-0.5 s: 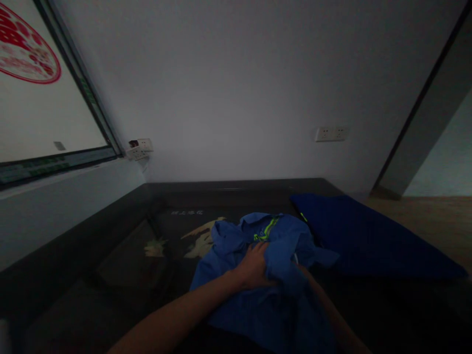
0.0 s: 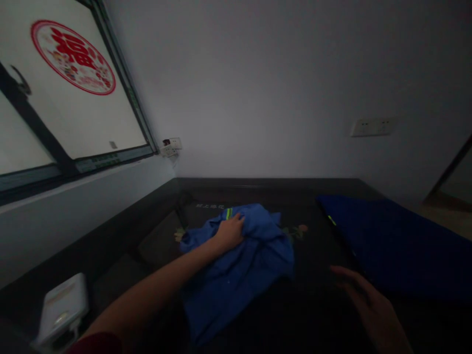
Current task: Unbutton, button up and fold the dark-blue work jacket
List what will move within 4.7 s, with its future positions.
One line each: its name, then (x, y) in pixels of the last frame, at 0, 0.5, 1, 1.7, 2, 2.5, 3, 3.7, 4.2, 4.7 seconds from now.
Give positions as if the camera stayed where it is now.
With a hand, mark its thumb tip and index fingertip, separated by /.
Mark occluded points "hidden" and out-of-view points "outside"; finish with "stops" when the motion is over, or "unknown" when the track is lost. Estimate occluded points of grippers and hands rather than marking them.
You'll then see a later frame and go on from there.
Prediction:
light-blue work jacket: (235, 258) (174, 236) (168, 231) stops
dark-blue work jacket: (398, 246) (398, 246) (398, 246) (412, 249) (412, 247) (327, 246) (296, 264) (276, 218) (272, 228) (282, 261)
left hand: (248, 234)/(246, 224) (191, 216)/(181, 205) (198, 233)/(200, 223) (190, 226)/(194, 219) (190, 226)/(195, 221) (208, 226)/(212, 221) (256, 222)/(252, 220) (273, 180)/(269, 168) (280, 264)/(303, 266) outside
right hand: (341, 281)/(331, 270) (328, 289)/(319, 288) (325, 290)/(316, 293) (359, 253)/(365, 241) (371, 248)/(367, 240) (306, 246)/(302, 239) (272, 327)/(261, 301) (275, 258)/(270, 248) (328, 245)/(321, 244) (315, 257)/(316, 263)

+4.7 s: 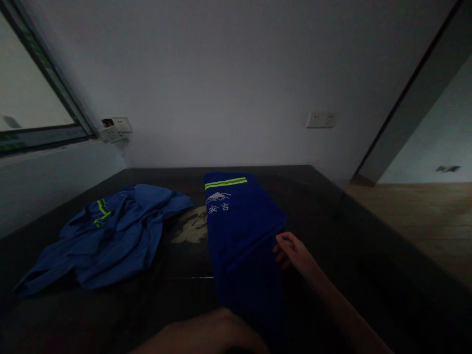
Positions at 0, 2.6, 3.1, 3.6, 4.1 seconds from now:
dark-blue work jacket: (245, 246) (234, 270) (233, 282) (237, 279) (237, 259)
left hand: outside (170, 335)/(182, 314) (155, 335)/(155, 348) (242, 244)/(246, 240) (237, 233)/(237, 230)
right hand: (275, 236)/(276, 240) (355, 327)/(361, 287) (395, 341)/(385, 317) (287, 239)/(281, 237) (253, 219)/(249, 216)

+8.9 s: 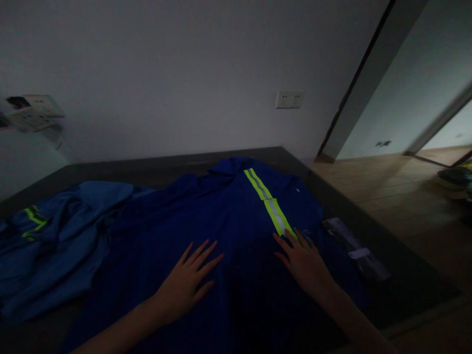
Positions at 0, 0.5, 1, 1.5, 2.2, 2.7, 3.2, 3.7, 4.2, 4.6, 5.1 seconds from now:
left hand: (211, 279)/(224, 256) (201, 269)/(217, 255) (198, 265)/(216, 261) (228, 241)/(234, 249) (266, 218)/(266, 216) (263, 217)/(261, 222) (261, 217)/(260, 220) (263, 218)/(265, 218) (262, 218)/(264, 213) (256, 211)/(260, 203) (232, 228)/(234, 225)
right hand: (277, 253)/(274, 236) (271, 208)/(267, 200) (269, 204)/(268, 202) (271, 214)/(272, 211) (269, 214)/(269, 213) (267, 217)/(268, 216) (269, 215)/(267, 215) (271, 213)/(267, 213) (270, 215)/(266, 215) (272, 212)/(268, 212) (278, 210)/(275, 209)

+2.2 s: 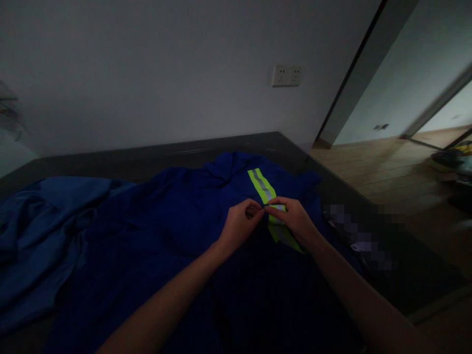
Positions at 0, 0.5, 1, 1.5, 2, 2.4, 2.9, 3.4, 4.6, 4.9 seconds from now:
dark-blue work jacket: (221, 256) (221, 258) (221, 259) (221, 259) (220, 258) (222, 259) (218, 265) stops
left hand: (262, 212)/(262, 210) (259, 211)/(257, 216) (257, 211)/(255, 215) (259, 213)/(260, 212) (257, 213)/(260, 206) (250, 204)/(254, 196) (223, 225)/(226, 221) (217, 224)/(219, 221) (221, 225)/(220, 226) (221, 225)/(221, 226)
right hand: (265, 207)/(265, 206) (263, 211)/(264, 210) (265, 208)/(263, 209) (268, 207)/(263, 207) (266, 209)/(261, 209) (269, 206)/(264, 205) (276, 203)/(272, 201) (231, 220)/(226, 213) (227, 221)/(226, 220) (227, 222)/(225, 222)

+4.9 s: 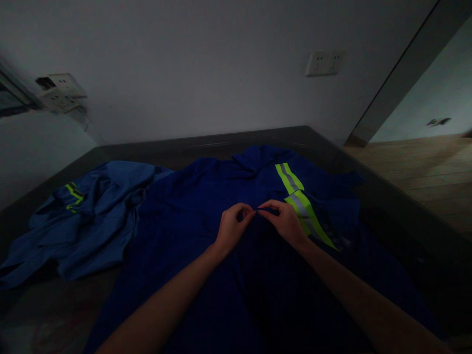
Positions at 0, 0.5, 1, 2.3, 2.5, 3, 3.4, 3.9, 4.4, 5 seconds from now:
dark-blue work jacket: (249, 248) (249, 249) (249, 249) (251, 248) (252, 247) (253, 250) (252, 251) (253, 254) stops
left hand: (254, 212)/(253, 214) (253, 213)/(251, 217) (253, 215)/(253, 218) (237, 202)/(242, 198) (220, 215)/(223, 212) (232, 221)/(236, 220) (231, 229)/(235, 232) (226, 232)/(232, 231) (231, 231)/(231, 233) (230, 233)/(232, 235)
right hand: (259, 210)/(257, 210) (261, 209)/(258, 210) (260, 211)/(254, 211) (261, 209)/(261, 209) (261, 209)/(263, 210) (273, 205)/(268, 202) (239, 229)/(236, 225) (239, 227)/(235, 226) (238, 229)/(232, 228) (236, 232)/(234, 231)

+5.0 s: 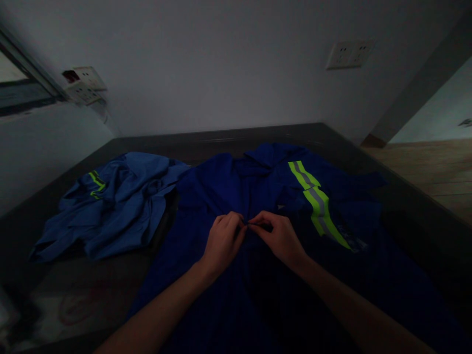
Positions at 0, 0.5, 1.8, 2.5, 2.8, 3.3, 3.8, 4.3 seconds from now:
left hand: (243, 227)/(245, 230) (245, 227)/(245, 223) (243, 227)/(246, 225) (220, 224)/(221, 221) (226, 224)/(227, 224) (228, 225)/(231, 225) (224, 229)/(229, 225) (229, 231)/(228, 234)
right hand: (250, 226)/(248, 226) (254, 221)/(250, 223) (251, 225)/(244, 224) (266, 213)/(267, 215) (274, 220)/(272, 218) (234, 232)/(237, 231) (234, 231)/(233, 235) (235, 231)/(233, 235)

